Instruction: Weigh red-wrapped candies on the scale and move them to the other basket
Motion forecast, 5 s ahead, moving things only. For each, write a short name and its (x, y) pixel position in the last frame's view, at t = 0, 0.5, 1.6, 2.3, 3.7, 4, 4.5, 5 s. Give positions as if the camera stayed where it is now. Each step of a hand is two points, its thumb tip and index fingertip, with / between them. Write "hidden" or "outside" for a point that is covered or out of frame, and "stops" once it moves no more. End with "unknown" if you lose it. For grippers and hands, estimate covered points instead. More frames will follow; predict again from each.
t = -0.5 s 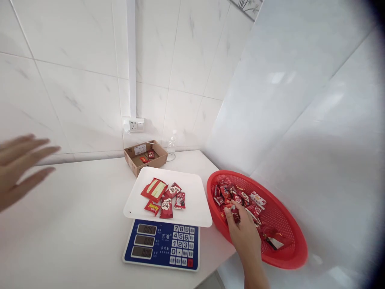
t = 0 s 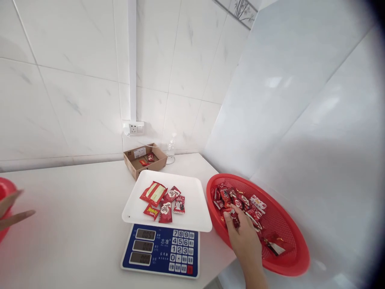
red plastic basket: hidden (55, 197) (43, 192) stops
bunch of red-wrapped candies: (172, 204) (172, 204) (172, 204) (177, 201) (166, 200) (150, 186) (24, 208) (24, 208)

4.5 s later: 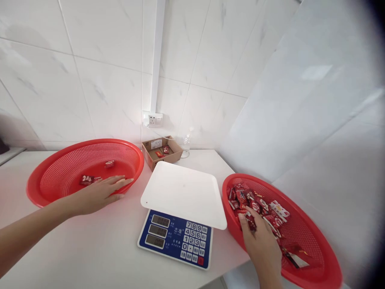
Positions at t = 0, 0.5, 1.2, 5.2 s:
handful of red-wrapped candies: (249, 219) (260, 218) (183, 211) (193, 198)
right hand: (242, 213)/(246, 207) (249, 211)/(254, 204) (190, 207)/(194, 195) (237, 225)/(238, 202)

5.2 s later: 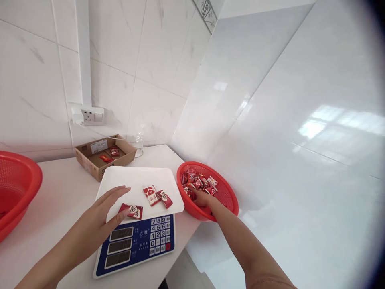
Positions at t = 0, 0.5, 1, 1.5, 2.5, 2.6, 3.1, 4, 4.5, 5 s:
red and white wrapped candy: hidden hidden hidden hidden (118, 190) (117, 190) (117, 191) (122, 190) (120, 194) (117, 200)
left hand: (126, 207)/(128, 189) (125, 207)/(127, 189) (127, 206)/(128, 189) (125, 206)/(128, 188) (112, 192)/(112, 182) (111, 191)/(110, 181) (112, 191)/(111, 181) (113, 194)/(116, 183) (129, 206)/(132, 194) (47, 210)/(66, 199)
right hand: (191, 205)/(189, 187) (198, 199)/(192, 187) (197, 180)/(196, 170) (162, 189)/(158, 174) (157, 189)/(156, 183) (156, 190)/(154, 183) (144, 209)/(142, 200) (174, 210)/(173, 202) (174, 211)/(173, 202) (194, 200)/(195, 195)

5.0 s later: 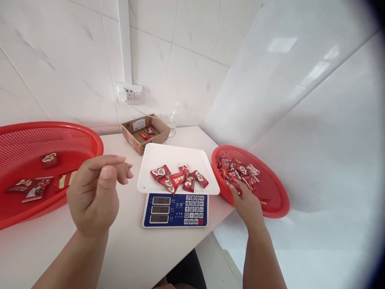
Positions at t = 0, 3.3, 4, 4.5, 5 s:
left hand: (111, 169)/(123, 162) (141, 173)/(145, 170) (132, 171)/(142, 168) (140, 173)/(149, 171) (149, 175)/(156, 171)
right hand: (231, 185)/(232, 180) (242, 167)/(241, 170) (227, 176)/(226, 171) (234, 185)/(233, 186) (234, 185)/(233, 187)

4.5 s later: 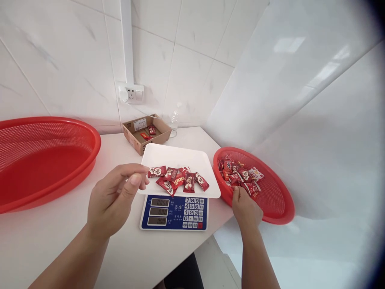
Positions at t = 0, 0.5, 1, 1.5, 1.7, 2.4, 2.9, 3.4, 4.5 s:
red plastic basket: (43, 161) (43, 161) (46, 174) (50, 192) stops
bunch of dark red candies: (167, 179) (167, 179) (167, 179) (167, 179) (169, 180) (161, 160) (71, 205) stops
left hand: (136, 175)/(146, 173) (145, 177)/(153, 173) unknown

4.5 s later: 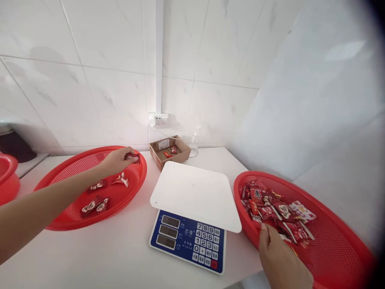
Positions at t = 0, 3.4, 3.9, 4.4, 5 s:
few red and white candies: hidden hidden hidden (170, 186) (179, 211)
few small red candies: hidden hidden hidden (276, 199) (192, 198)
right hand: (263, 227)/(261, 228) (246, 223)/(241, 199) unknown

